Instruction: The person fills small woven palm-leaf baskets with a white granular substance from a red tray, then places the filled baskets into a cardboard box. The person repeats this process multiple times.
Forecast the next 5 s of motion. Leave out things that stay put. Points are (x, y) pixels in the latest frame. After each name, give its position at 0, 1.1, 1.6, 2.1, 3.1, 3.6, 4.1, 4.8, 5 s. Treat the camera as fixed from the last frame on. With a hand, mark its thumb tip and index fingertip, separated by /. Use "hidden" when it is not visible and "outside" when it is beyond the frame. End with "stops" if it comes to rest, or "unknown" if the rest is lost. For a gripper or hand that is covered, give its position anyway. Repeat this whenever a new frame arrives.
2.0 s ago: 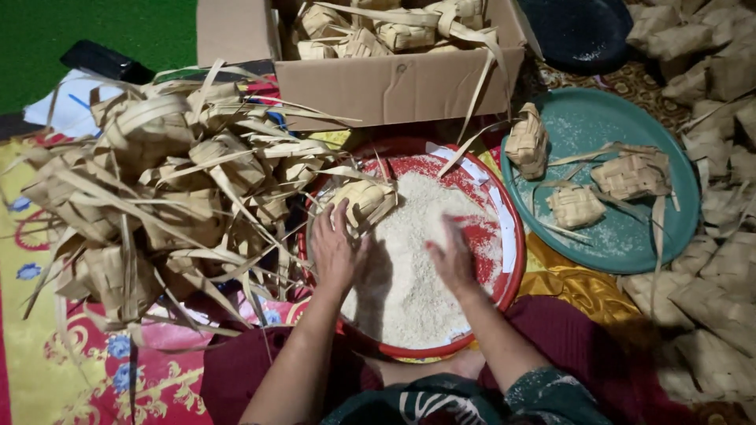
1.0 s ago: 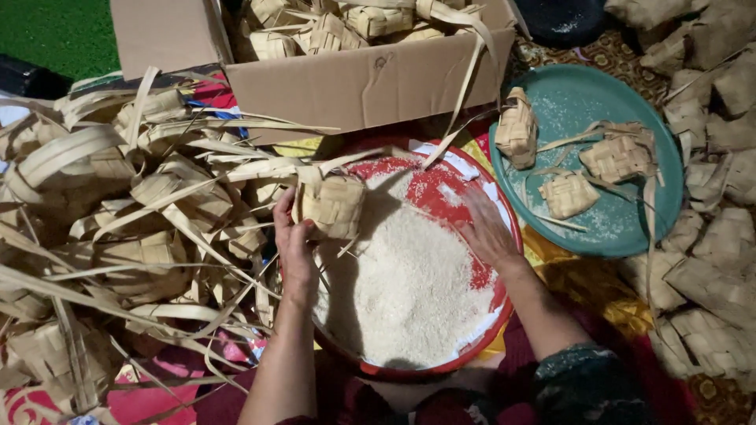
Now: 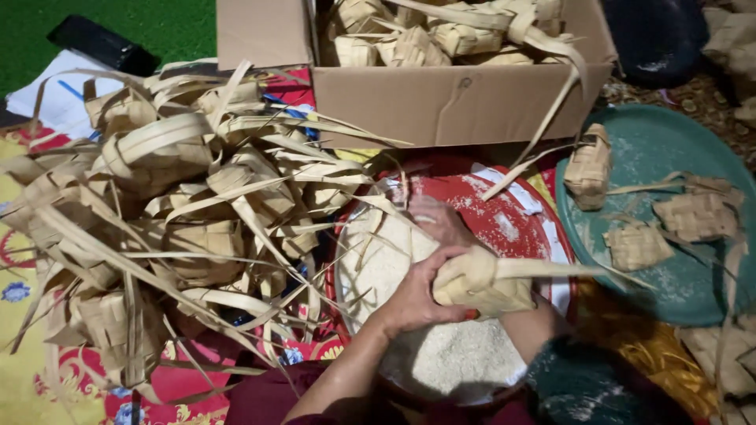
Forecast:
woven palm-leaf basket: (482, 283) (477, 293) (419, 223) (411, 210) (443, 250) (442, 251) (413, 249) (432, 260) (434, 263)
left hand: (471, 316)/(468, 249) (463, 324)/(466, 253) (418, 256)/(401, 197) (394, 243)/(374, 200) (434, 278)/(414, 231) (436, 258)/(397, 226) (420, 279)/(395, 222) (454, 295)/(408, 228) (457, 296)/(406, 223)
right hand: (436, 212)/(422, 199) (375, 257)/(358, 232) (389, 284)/(397, 278) (356, 298)/(375, 292) (483, 304)/(494, 248) (435, 278)/(457, 247) (458, 290)/(448, 255) (463, 263)/(456, 252) (463, 258)/(462, 248)

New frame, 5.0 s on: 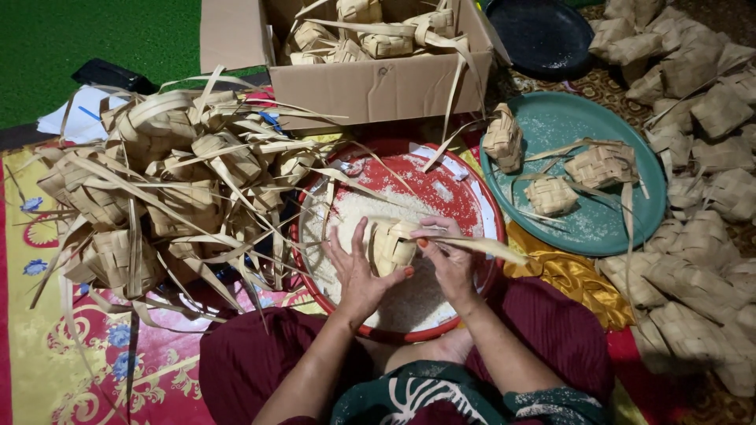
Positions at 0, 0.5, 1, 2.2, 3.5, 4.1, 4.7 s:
woven palm-leaf basket: (392, 247) (391, 250) (380, 250) (380, 254) (338, 243) (341, 237) (337, 236)
left hand: (415, 273)/(367, 217) (406, 276)/(379, 225) (388, 253)/(377, 232) (396, 273)/(389, 232) (363, 251)/(333, 213) stops
right hand: (414, 238)/(413, 231) (400, 261)/(393, 256) (404, 275)/(385, 272) (414, 223)/(405, 214) (367, 276)/(365, 262) (391, 323)/(376, 310) (389, 280)/(380, 261)

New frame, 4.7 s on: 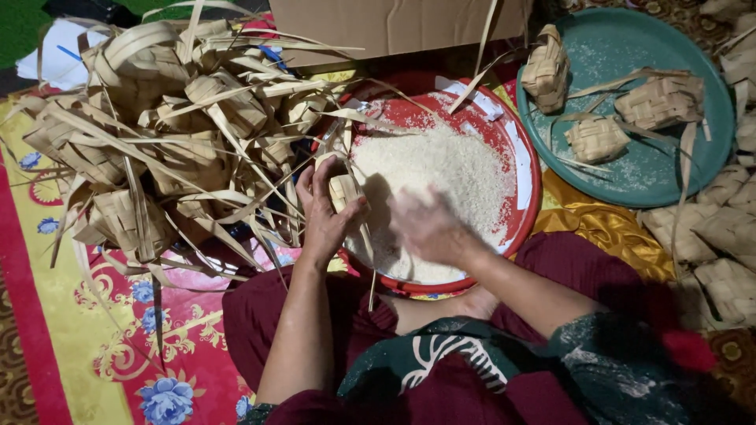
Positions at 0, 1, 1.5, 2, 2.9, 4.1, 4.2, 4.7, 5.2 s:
woven palm-leaf basket: (343, 190) (359, 199) (391, 224) (386, 228) (397, 218) (398, 225) stops
left hand: (369, 202)/(334, 161) (386, 211)/(357, 167) (414, 244)/(401, 198) (410, 247)/(397, 196) (418, 245)/(408, 197) (418, 249)/(409, 202) (418, 254)/(411, 200) (413, 252)/(395, 195) (415, 250)/(418, 209)
right hand: (402, 235)/(391, 216) (403, 285)/(412, 283) (404, 290)/(406, 290) (467, 205)/(472, 211) (421, 225)/(417, 209) (413, 214)/(413, 213) (414, 216)/(415, 216) (415, 221)/(414, 204) (409, 228)/(403, 212)

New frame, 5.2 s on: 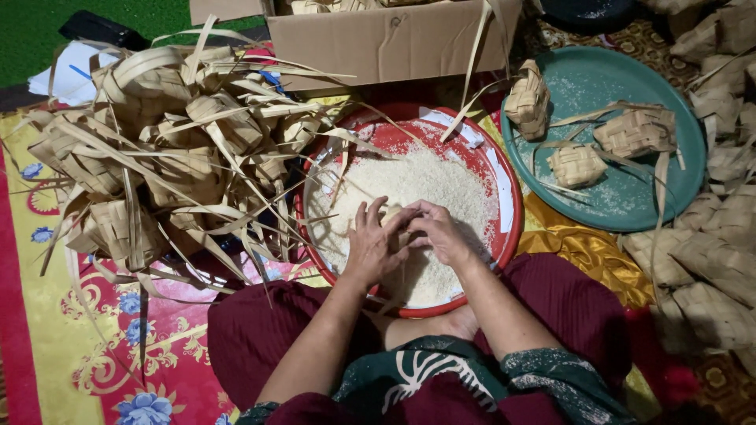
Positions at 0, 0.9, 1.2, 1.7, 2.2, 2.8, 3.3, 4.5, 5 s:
right hand: (404, 229)/(398, 215) (408, 226)/(406, 211) (408, 226)/(407, 213) (461, 197)/(462, 213) (468, 168)/(453, 168) (438, 189)/(447, 192) (454, 185)/(440, 183) (450, 194)/(438, 198) (462, 160)/(450, 175)

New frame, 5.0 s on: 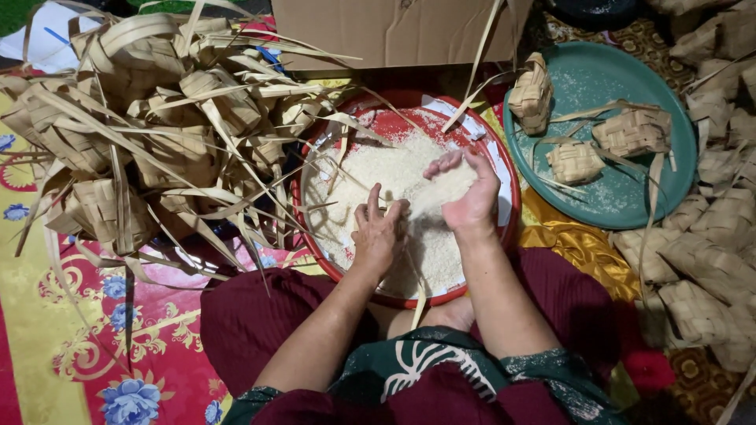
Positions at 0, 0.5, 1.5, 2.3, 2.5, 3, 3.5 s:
right hand: (471, 150)/(457, 166) (428, 197)/(431, 204) (466, 159)/(446, 162) (463, 159)/(451, 170) (461, 161)/(451, 177) (425, 198)/(432, 196) (469, 161)/(456, 165)

